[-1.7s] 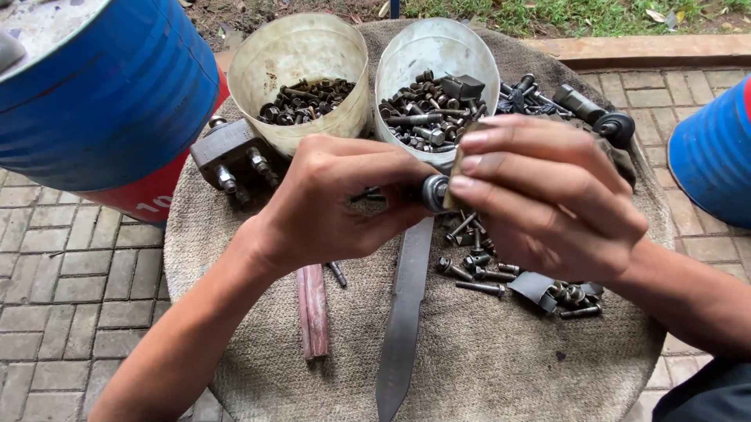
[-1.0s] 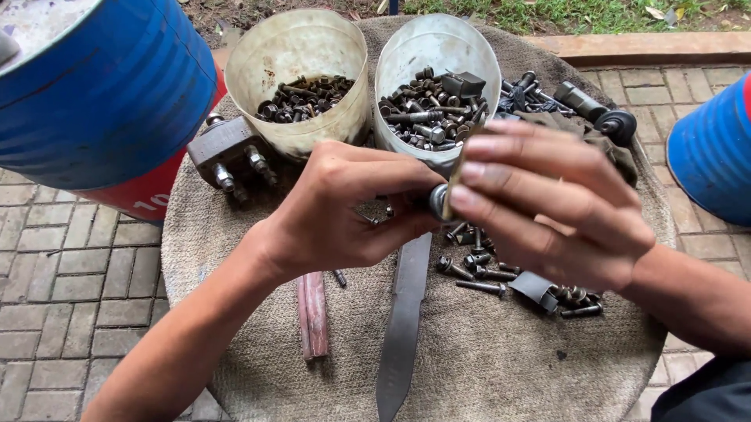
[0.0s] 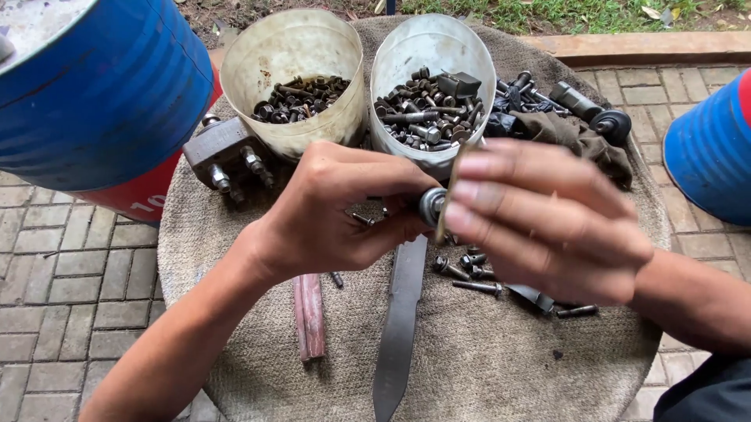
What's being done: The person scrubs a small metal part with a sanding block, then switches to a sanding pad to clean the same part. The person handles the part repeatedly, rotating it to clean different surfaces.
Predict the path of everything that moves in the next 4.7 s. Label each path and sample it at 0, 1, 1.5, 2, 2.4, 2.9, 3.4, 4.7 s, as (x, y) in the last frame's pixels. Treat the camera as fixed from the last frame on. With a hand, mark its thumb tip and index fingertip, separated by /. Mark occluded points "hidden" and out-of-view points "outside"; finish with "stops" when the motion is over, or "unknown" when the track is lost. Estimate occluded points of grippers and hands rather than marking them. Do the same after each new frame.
folded yellowish sandpaper pad: (451, 197) (438, 227) (450, 205) (481, 190) (437, 233) (448, 222) (448, 224) (429, 210)
right hand: (469, 230)/(449, 213) (462, 276)/(442, 246) (468, 249)/(451, 227) (489, 221)/(490, 208) (443, 272)/(438, 254) (457, 262)/(450, 238) (466, 271)/(451, 241) (458, 262)/(432, 234)

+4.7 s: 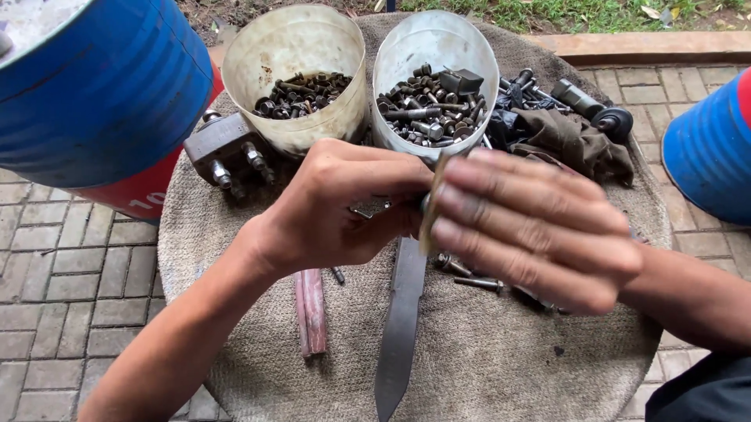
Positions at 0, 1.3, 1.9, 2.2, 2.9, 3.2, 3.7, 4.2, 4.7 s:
metal bolt with round washer head: (426, 205) (432, 214) (437, 190) (443, 177) (448, 190) (441, 197) (441, 200) stops
folded yellowish sandpaper pad: (433, 203) (434, 243) (508, 246) (522, 118) (491, 161) (486, 222) (474, 244) (479, 225) (484, 218)
left hand: (436, 208)/(438, 195) (437, 207)/(440, 208) (432, 191)/(441, 177) (446, 193)/(436, 167) (452, 208)/(442, 186) (450, 213)/(445, 189) (436, 205)/(445, 194) (445, 209)/(449, 189) (451, 210)/(446, 196)
right hand: (462, 256)/(436, 227) (443, 271)/(430, 263) (504, 245)/(491, 264) (525, 123)/(577, 81) (481, 189)/(493, 174) (463, 221)/(459, 199) (466, 217)/(459, 210) (471, 199)/(467, 191) (477, 197)/(475, 187)

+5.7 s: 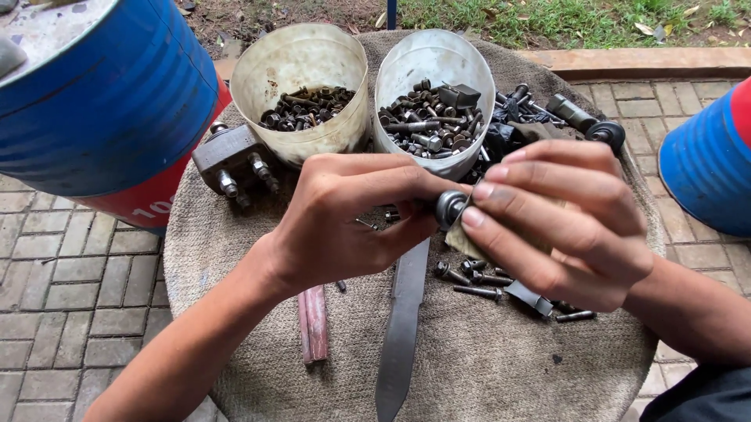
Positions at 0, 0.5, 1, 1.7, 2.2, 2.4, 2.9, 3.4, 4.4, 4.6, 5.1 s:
folded yellowish sandpaper pad: (472, 234) (467, 237) (460, 244) (463, 247) (465, 248) (480, 234) (482, 231) (482, 231) (463, 257) (445, 347) (518, 205)
left hand: (442, 207)/(460, 196) (442, 206)/(452, 195) (441, 205)/(448, 199) (440, 210)/(451, 204) (438, 209)/(457, 211) (445, 214)/(456, 212) (442, 216)/(454, 211) (443, 219)/(456, 212) (438, 219)/(451, 212) (425, 204)/(440, 204) (452, 209)/(450, 201)
right hand: (461, 218)/(465, 216) (456, 223)/(462, 223) (449, 241)/(453, 232) (465, 244)/(459, 233) (461, 242)/(462, 232) (476, 230)/(468, 224) (476, 228)/(469, 221) (476, 228)/(465, 222) (459, 256)/(453, 239) (466, 334)/(433, 338) (482, 202)/(483, 216)

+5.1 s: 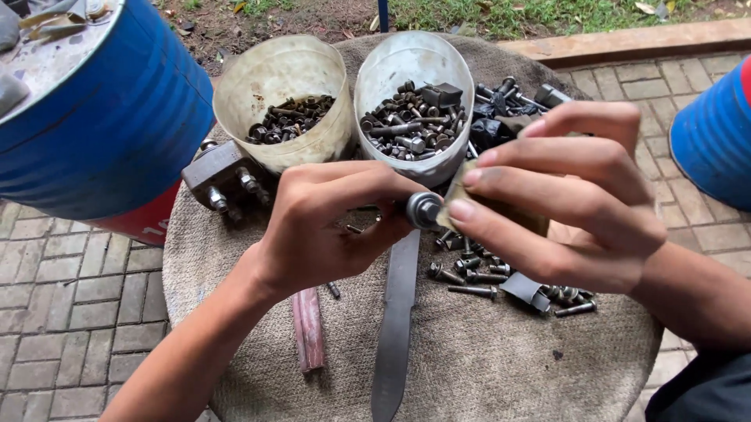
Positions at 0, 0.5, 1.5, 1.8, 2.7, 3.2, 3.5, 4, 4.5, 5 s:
folded yellowish sandpaper pad: (487, 204) (472, 205) (473, 213) (476, 219) (451, 226) (456, 217) (462, 180) (495, 193) (475, 223) (459, 222)
left hand: (425, 212)/(424, 203) (419, 205)/(420, 191) (417, 208)/(425, 196) (418, 211)/(429, 195) (411, 207)/(427, 203) (410, 210)/(422, 209) (413, 208)/(431, 198) (411, 210)/(432, 191) (407, 209)/(417, 191) (405, 212)/(419, 196)
right hand: (451, 203)/(452, 217) (428, 195)/(440, 208) (437, 203)/(433, 223) (432, 205)/(433, 226) (427, 235)/(426, 252) (445, 229)/(431, 239) (472, 188)/(443, 196) (470, 197)/(451, 202) (443, 228)/(426, 235) (429, 234)/(423, 242)

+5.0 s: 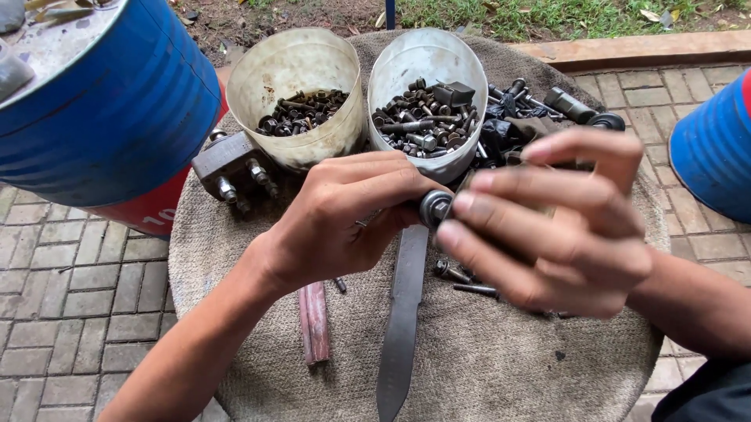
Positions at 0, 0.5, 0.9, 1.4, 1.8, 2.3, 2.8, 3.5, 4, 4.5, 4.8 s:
metal bolt with round washer head: (437, 209) (435, 209) (440, 213) (438, 215) (438, 216) (436, 209) (417, 179) (414, 171) (421, 167) stops
folded yellowish sandpaper pad: (475, 219) (484, 213) (472, 243) (471, 234) (483, 218) (466, 232) (480, 100) (472, 156) (462, 163) (477, 173) (468, 181)
left hand: (422, 207)/(434, 191) (427, 206)/(439, 195) (427, 206)/(439, 208) (427, 207)/(440, 206) (429, 211)/(437, 205) (428, 207)/(437, 199) (420, 191)/(423, 175) (405, 175)/(407, 171) (408, 177)/(414, 174) (407, 171)/(417, 165) (404, 171)/(403, 177)
right hand: (444, 230)/(438, 237) (452, 209)/(443, 223) (443, 244)/(431, 268) (443, 227)/(436, 252) (456, 220)/(444, 234) (436, 229)/(430, 248) (465, 117)/(408, 113) (443, 168)/(419, 169) (421, 168)/(415, 172) (432, 178)/(422, 185) (419, 180)/(414, 188)

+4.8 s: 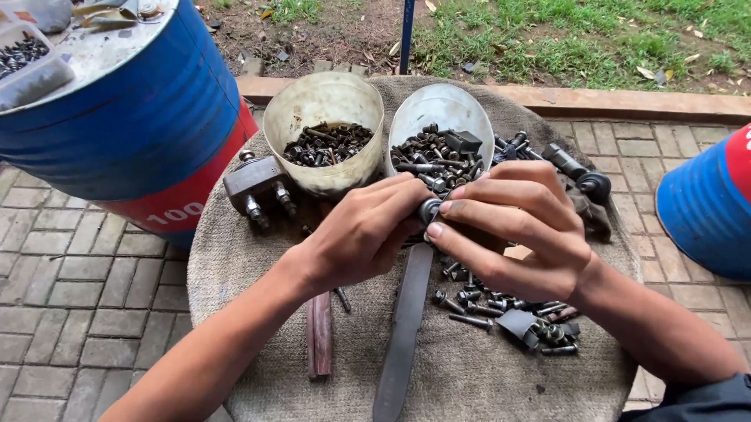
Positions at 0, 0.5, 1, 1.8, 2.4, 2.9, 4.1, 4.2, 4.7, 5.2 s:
metal bolt with round washer head: (431, 211) (430, 211) (436, 222) (438, 223) (436, 224) (438, 227) (438, 226) (439, 224) (437, 227) (436, 221)
folded yellowish sandpaper pad: (475, 234) (476, 238) (488, 225) (488, 237) (490, 234) (473, 252) (475, 252) (479, 246) (471, 255) (486, 230)
left hand: (421, 216)/(418, 219) (419, 210)/(419, 216) (423, 221)/(427, 222) (425, 224)/(424, 227) (425, 220)/(429, 223) (426, 227)/(430, 228) (429, 228)/(434, 224) (428, 225)/(431, 224) (424, 228)/(430, 225) (424, 221)/(439, 213)
right hand: (434, 228)/(429, 235) (429, 231)/(437, 236) (460, 222)/(444, 227) (443, 222)/(446, 234) (442, 215)/(448, 231) (442, 250)/(434, 265) (443, 246)/(434, 258) (447, 231)/(439, 248) (443, 243)/(433, 256) (448, 208)/(446, 227)

